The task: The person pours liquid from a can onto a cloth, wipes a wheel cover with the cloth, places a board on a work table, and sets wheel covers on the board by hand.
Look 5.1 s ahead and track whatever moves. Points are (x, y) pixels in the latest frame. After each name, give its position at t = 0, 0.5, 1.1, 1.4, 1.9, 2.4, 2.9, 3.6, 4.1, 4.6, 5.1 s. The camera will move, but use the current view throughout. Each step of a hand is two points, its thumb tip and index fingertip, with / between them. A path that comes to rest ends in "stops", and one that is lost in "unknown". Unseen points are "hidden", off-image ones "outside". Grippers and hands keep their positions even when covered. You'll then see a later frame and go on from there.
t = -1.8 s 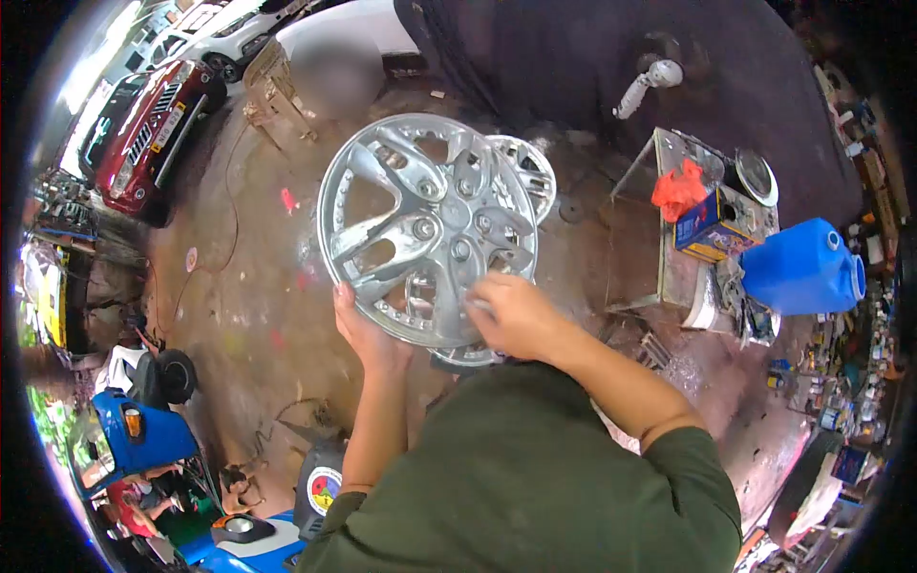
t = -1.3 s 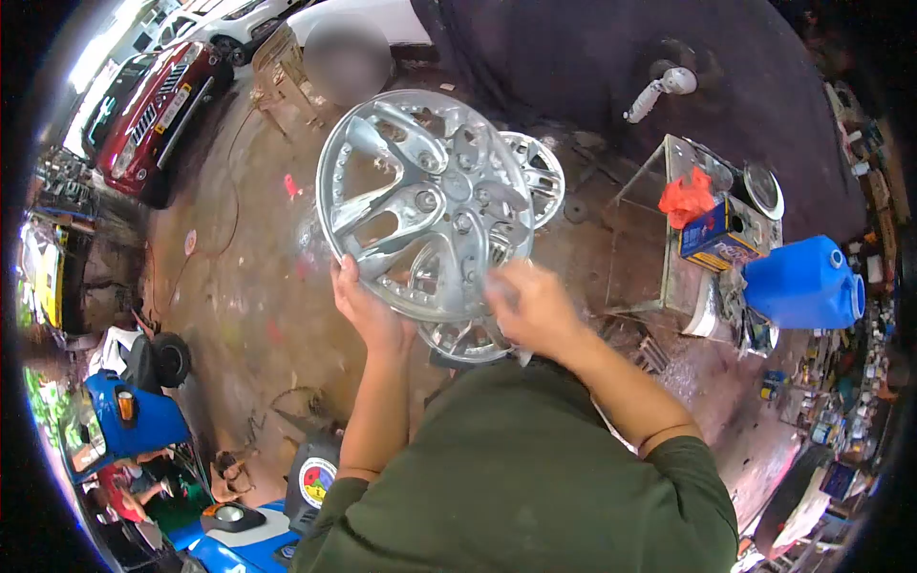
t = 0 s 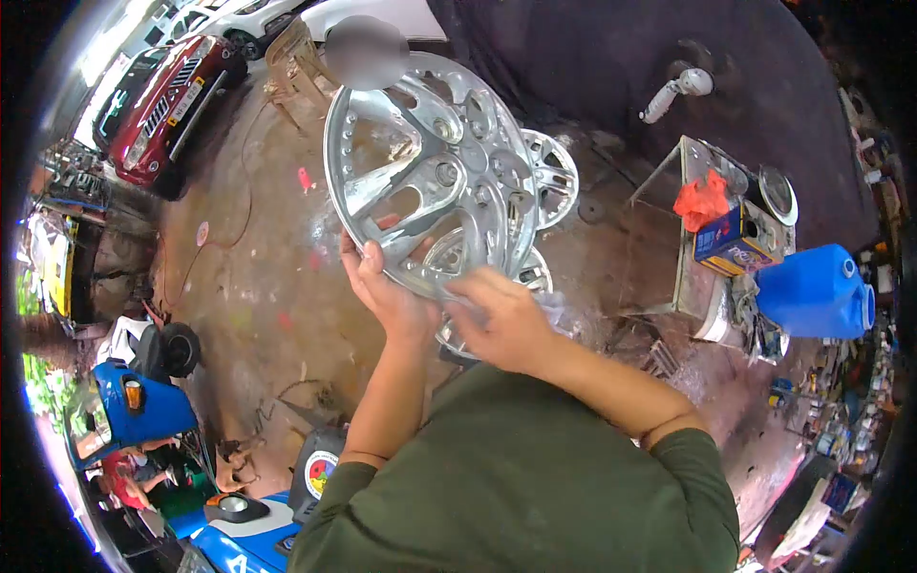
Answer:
silver wheel cover: (433, 178) (442, 194) (460, 215) (436, 222) (455, 232) (451, 241) (461, 236) (464, 226) (449, 236) (463, 237) (456, 232)
stained white cloth: (545, 308) (531, 317) (500, 356) (484, 353) (552, 319) (539, 259) (556, 295) (496, 256) (550, 289) (583, 290) (515, 293)
left hand: (365, 244)/(360, 219) (342, 250)/(375, 226) (380, 271)/(404, 259) (365, 277)/(386, 263) (368, 282)/(394, 271) (366, 287)/(390, 276) (369, 287)/(389, 274) (392, 283)/(420, 275) (374, 275)/(401, 270) (378, 276)/(394, 266) (397, 282)/(424, 274)
right hand: (457, 309)/(450, 287) (403, 308)/(386, 282) (419, 251)/(410, 229) (468, 296)/(459, 275) (447, 303)/(434, 278) (539, 257)/(542, 225) (571, 256)/(562, 241) (488, 276)/(499, 261) (566, 259)/(562, 241) (605, 265)/(589, 255) (482, 312)/(478, 305)

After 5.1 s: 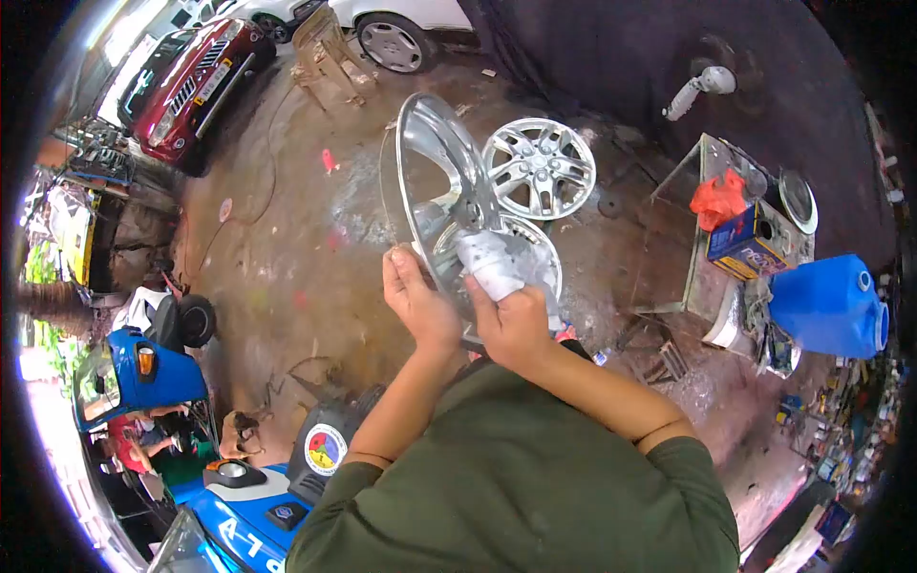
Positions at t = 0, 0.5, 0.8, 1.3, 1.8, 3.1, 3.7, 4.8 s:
silver wheel cover: (451, 208) (462, 219) (474, 215) (459, 212) (476, 218) (501, 254) (491, 250) (385, 218)
stained white cloth: (504, 269) (583, 272) (507, 274) (461, 275) (458, 341) (608, 427) (597, 423) (565, 395)
left hand: (392, 252)/(419, 247) (383, 249)/(406, 241) (396, 249)/(422, 245) (385, 236)/(411, 231) (372, 240)/(397, 231) (376, 272)/(385, 260) (377, 260)/(398, 253) (314, 260)/(323, 239)
right hand: (470, 286)/(469, 280) (600, 267)/(581, 255) (482, 283)/(466, 265) (456, 295)/(456, 270) (464, 355)/(461, 333) (656, 408)/(661, 383) (611, 382)/(626, 366) (599, 371)/(618, 346)

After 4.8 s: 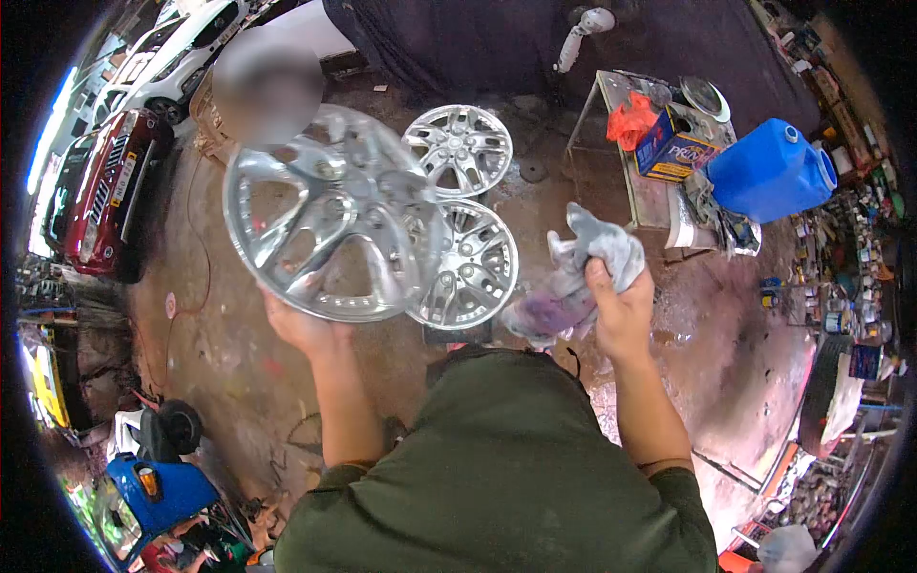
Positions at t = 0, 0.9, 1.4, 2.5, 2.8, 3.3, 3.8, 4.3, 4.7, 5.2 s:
silver wheel cover: (335, 212) (597, 188) (779, 353) (832, 303) (846, 290) (858, 284) (861, 302) (876, 326) stops
stained white cloth: (577, 276) (696, 392) (715, 477) (832, 466) (841, 466) (829, 483) (827, 451) stops
left hand: (277, 275)/(280, 253) (528, 170)/(530, 167) (785, 326)/(777, 321) (839, 273)/(837, 277) (856, 267)/(852, 270) (867, 259)/(865, 263) (865, 271)/(865, 274) (880, 289)/(881, 294) (880, 287)/(881, 291) (886, 294)/(886, 295)
right hand: (593, 263)/(598, 238) (699, 421)/(709, 412) (743, 488)/(746, 487) unknown

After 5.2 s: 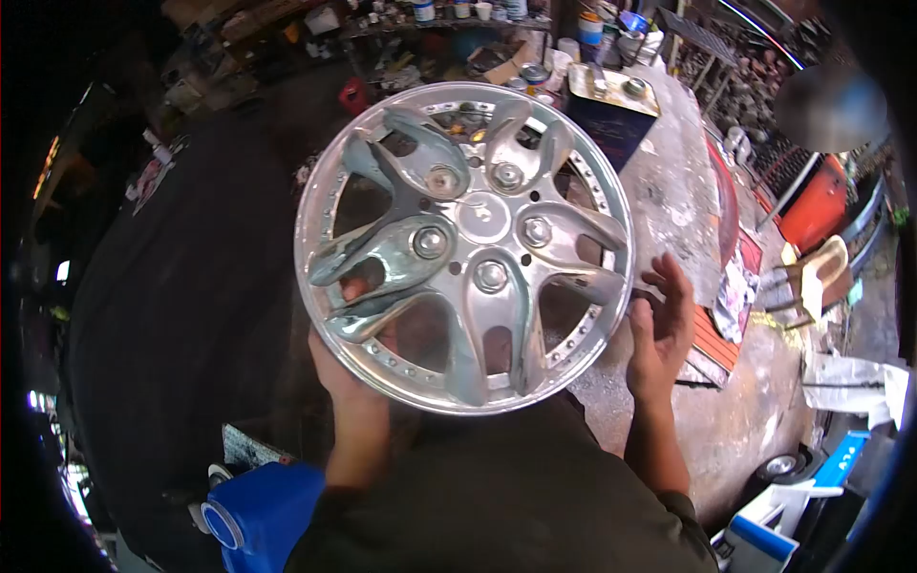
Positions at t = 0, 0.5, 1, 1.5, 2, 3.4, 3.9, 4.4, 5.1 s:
silver wheel cover: (466, 248) (441, 252) (402, 258) (374, 257) (372, 228) (410, 449) (510, 513) (512, 516) (434, 440)
dark blue rectangular can: (613, 115) (613, 115) (613, 115) (613, 115) hidden (513, 130) (456, 310) (495, 245) (497, 225)
left hand: (329, 298)/(341, 261) (313, 319)/(325, 287) (312, 336)/(329, 306) (301, 338)/(317, 309) (295, 331)/(313, 298) (399, 467)/(407, 474) (501, 523)/(496, 523) (480, 526)/(482, 529) (424, 444)/(428, 446)
right hand: (638, 301)/(665, 258) (611, 337)/(639, 284) (401, 453)/(365, 373) (401, 459)/(342, 412) (396, 433)/(347, 391) (539, 119)/(468, 48) (465, 305)/(447, 261) (489, 251)/(503, 232) (478, 265)/(485, 261)

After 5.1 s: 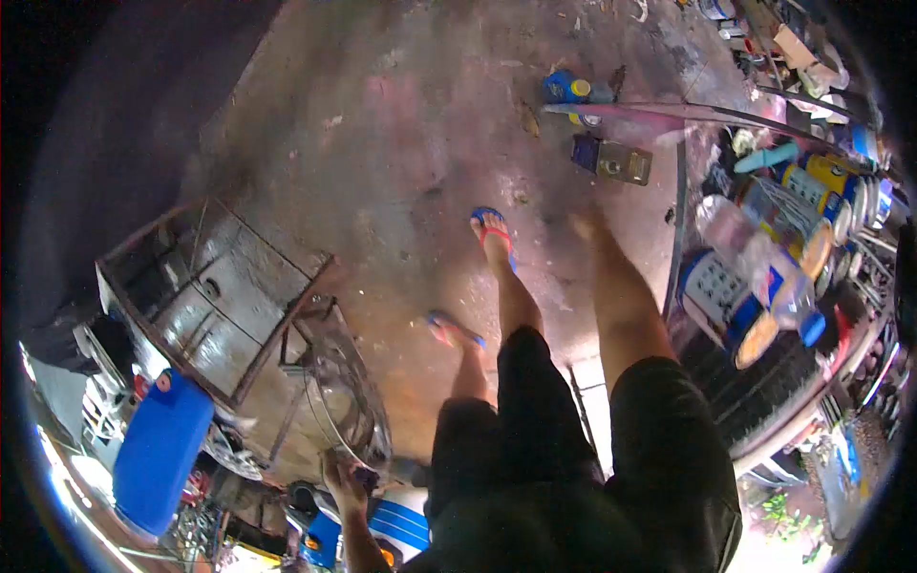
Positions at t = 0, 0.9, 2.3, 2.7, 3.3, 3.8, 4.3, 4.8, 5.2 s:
silver wheel cover: (348, 404) (401, 449) (698, 498) (698, 498) (698, 498) (688, 498) outside outside (435, 542)
left hand: (340, 462)/(343, 455) (351, 509)/(360, 496) (727, 528)/(743, 504) (778, 492)/(791, 472) (781, 480)/(762, 462) (760, 517)/(755, 512) outside outside outside/(421, 572)
right hand: (560, 201)/(571, 195) (513, 428)/(511, 423) (681, 536)/(681, 525) (655, 551)/(647, 545) (650, 540)/(652, 529) (614, 559)/(618, 547) outside (362, 569)/(366, 562) (316, 393)/(311, 373)

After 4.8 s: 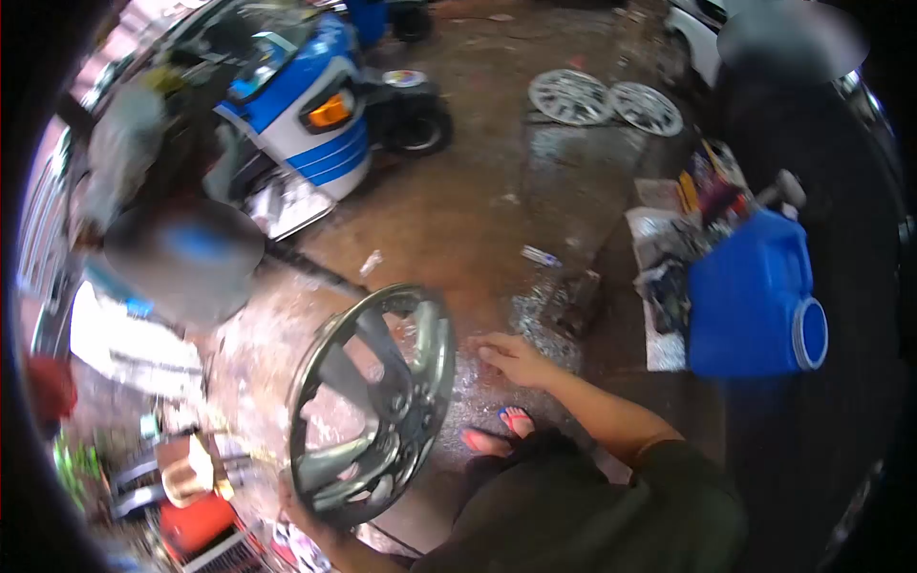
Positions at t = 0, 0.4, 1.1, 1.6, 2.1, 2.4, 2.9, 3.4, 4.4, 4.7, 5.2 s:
silver wheel cover: (372, 405) (380, 353) (401, 199) (388, 161) (421, 96) (477, 88) (516, 164) (540, 286) (567, 426) (562, 506) outside
left hand: (293, 491)/(291, 470) (357, 331)/(365, 336) (374, 163)/(376, 173) (375, 122)/(375, 131) (423, 59)/(419, 66) (474, 57)/(473, 61) (506, 123)/(506, 124) (554, 270)/(553, 263) (584, 453)/(585, 443) (595, 523)/(589, 516) outside
right hand: (484, 356)/(477, 350) (602, 408)/(611, 415) (566, 266)/(567, 273) (561, 206)/(561, 213) (523, 165)/(525, 174) (504, 227)/(505, 236) (393, 341)/(384, 336) (408, 326)/(404, 326) (440, 393)/(437, 384) (402, 464)/(407, 455) outside

